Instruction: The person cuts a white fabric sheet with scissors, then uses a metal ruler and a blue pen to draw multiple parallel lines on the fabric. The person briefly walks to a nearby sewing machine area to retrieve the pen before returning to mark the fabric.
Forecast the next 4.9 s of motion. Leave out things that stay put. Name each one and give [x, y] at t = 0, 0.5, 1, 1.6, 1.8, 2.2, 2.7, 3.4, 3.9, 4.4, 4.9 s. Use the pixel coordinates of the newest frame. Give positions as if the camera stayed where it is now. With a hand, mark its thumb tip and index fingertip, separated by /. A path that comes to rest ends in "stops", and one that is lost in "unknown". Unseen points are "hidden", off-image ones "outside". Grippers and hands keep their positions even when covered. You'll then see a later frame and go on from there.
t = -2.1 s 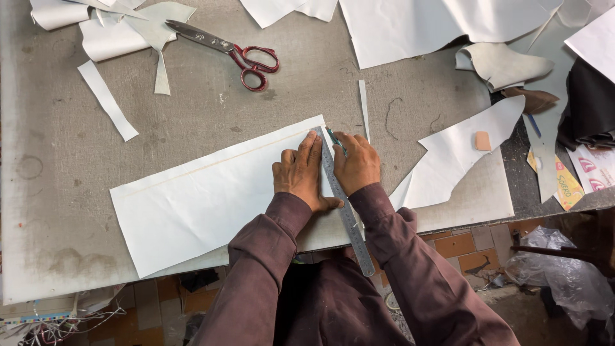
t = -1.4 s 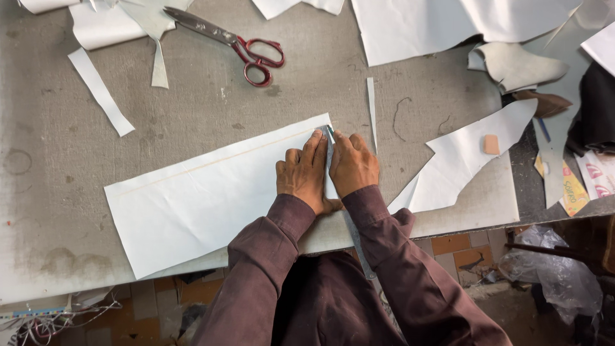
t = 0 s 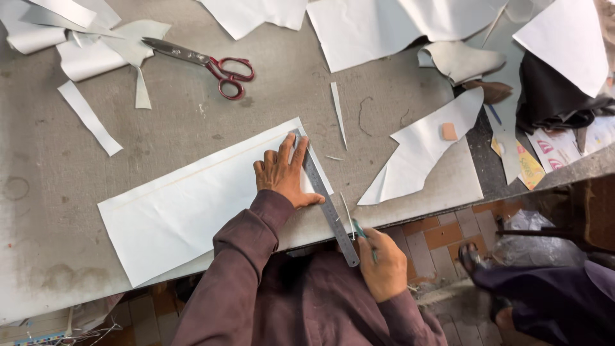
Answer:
teal pen-like utility knife: [363, 238] [361, 243] [360, 243] [389, 252] [386, 251] [396, 234] [352, 233] [345, 221] [373, 218] [372, 219] [330, 151]
left hand: [322, 207]/[304, 139] [316, 210]/[301, 148] [314, 210]/[299, 148] [316, 211]/[302, 151] [316, 211]/[303, 150] [324, 201]/[309, 139] [329, 203]/[313, 144] [328, 206]/[314, 146] [331, 208]/[316, 146] [331, 209]/[303, 141] [328, 208]/[303, 139]
right hand: [359, 239]/[364, 226] [347, 247]/[346, 247] [348, 246]/[345, 246] [391, 246]/[392, 229] [388, 247]/[389, 228] [380, 221]/[389, 196] [358, 243]/[351, 216] [347, 234]/[341, 206] [374, 227]/[370, 205] [374, 210]/[370, 203] [328, 154]/[328, 140]

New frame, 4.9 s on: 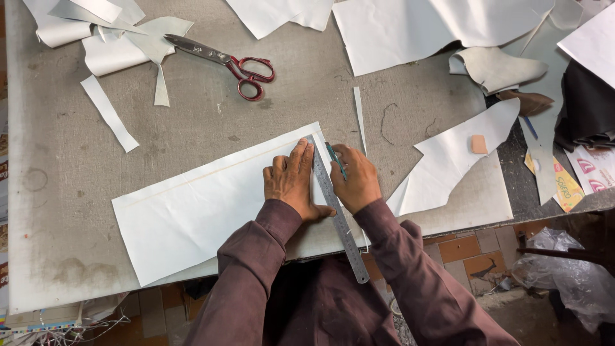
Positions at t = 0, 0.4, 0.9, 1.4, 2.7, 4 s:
teal pen-like utility knife: [335, 160] [322, 146] [316, 146] [327, 176] [338, 177] [317, 147]
right hand: [332, 163]/[334, 148] [321, 152]/[322, 139] [320, 154]/[319, 143] [330, 188]/[329, 172] [340, 184]/[339, 168] [321, 156]/[321, 142]

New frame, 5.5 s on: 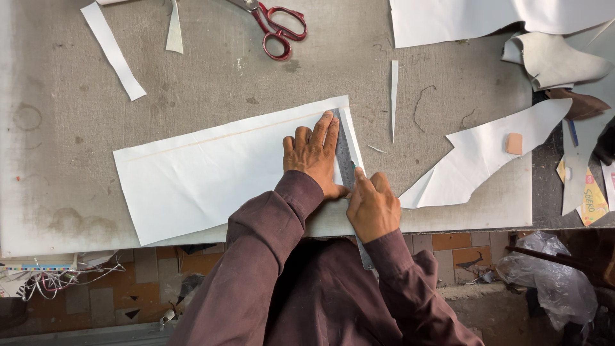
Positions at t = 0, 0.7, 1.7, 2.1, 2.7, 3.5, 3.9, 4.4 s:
metal ruler: [350, 185] [352, 189] [339, 192] [339, 192] [340, 192] [340, 192] [342, 191] [345, 192]
teal pen-like utility knife: [356, 170] [391, 247] [369, 241] [369, 241] [369, 242] [375, 243] [398, 205] [346, 127]
left hand: [342, 199]/[331, 119] [347, 196]/[336, 116] [342, 187]/[321, 123] [340, 189]/[321, 124] [339, 194]/[321, 125] [340, 193]/[321, 125] [339, 198]/[320, 126] [341, 196]/[325, 123]
right hand: [357, 186]/[358, 170] [374, 245]/[384, 241] [354, 249]/[351, 246] [355, 250]/[352, 247] [354, 251]/[352, 247] [361, 248]/[357, 246] [396, 212]/[394, 201] [343, 131]/[345, 117]

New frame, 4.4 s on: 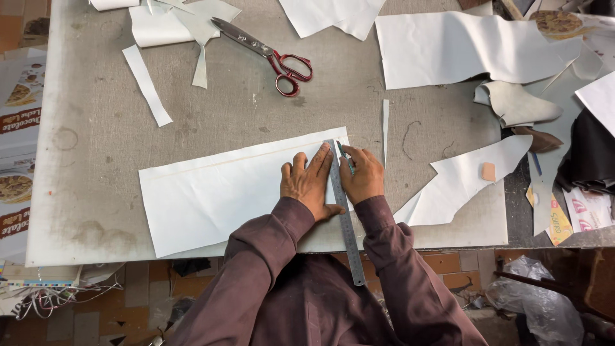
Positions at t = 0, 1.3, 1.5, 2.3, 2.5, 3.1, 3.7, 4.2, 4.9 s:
teal pen-like utility knife: [345, 156] [343, 175] [345, 184] [370, 255] [373, 267] [364, 267] [367, 267] [367, 266] [362, 270]
left hand: [340, 216]/[326, 152] [336, 221]/[329, 155] [335, 219]/[329, 156] [341, 220]/[329, 153] [340, 217]/[339, 162] [334, 211]/[325, 158] stops
right hand: [342, 159]/[344, 147] [345, 185]/[345, 172] [346, 194]/[347, 181] [369, 262]/[373, 246] [360, 267]/[374, 257] [350, 270]/[361, 262] [353, 269]/[364, 261] [352, 270]/[363, 262] [347, 273]/[359, 262]

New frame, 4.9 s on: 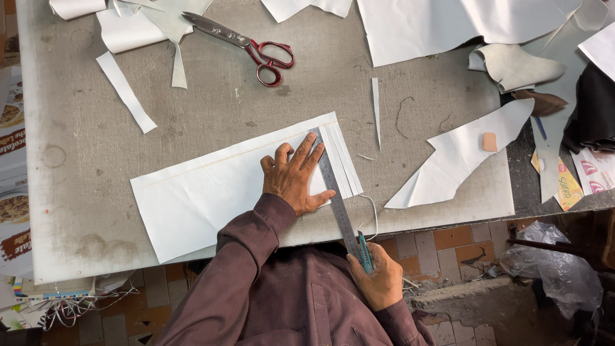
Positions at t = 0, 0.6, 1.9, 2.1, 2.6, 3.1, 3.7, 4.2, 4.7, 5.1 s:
teal pen-like utility knife: [365, 253] [365, 252] [327, 138] [326, 141] [340, 188] [378, 251] [367, 249] stops
left hand: [330, 201]/[320, 148] [330, 200]/[319, 147] [338, 213]/[317, 140] [338, 213]/[316, 142] [333, 210]/[316, 143] [336, 211]/[330, 145] [328, 200]/[317, 150] stops
right hand: [350, 257]/[361, 246] [349, 258]/[364, 245] [328, 146]/[330, 136] [329, 150]/[330, 141] [343, 201]/[346, 188] [367, 251]/[374, 240] [356, 252]/[357, 245] stops

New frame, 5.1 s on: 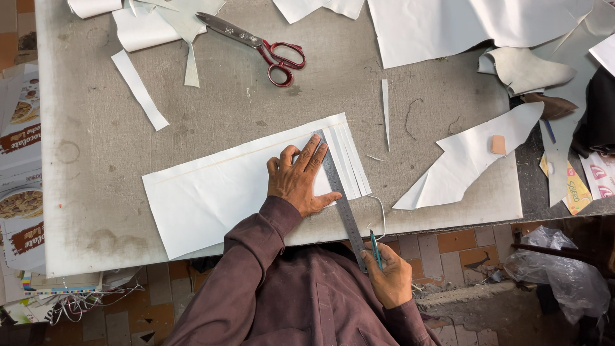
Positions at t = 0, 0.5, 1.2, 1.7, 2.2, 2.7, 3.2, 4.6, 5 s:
teal pen-like utility knife: [376, 250] [374, 250] [388, 208] [332, 144] [359, 138] [362, 153] [373, 253] [332, 144] [329, 143]
right hand: [364, 253]/[365, 246] [363, 254]/[363, 247] [385, 211]/[386, 205] [331, 148]/[332, 135] [358, 144]/[363, 134] [362, 161]/[365, 152] [361, 252]/[367, 244] [330, 148]/[332, 135] [330, 148]/[332, 136]

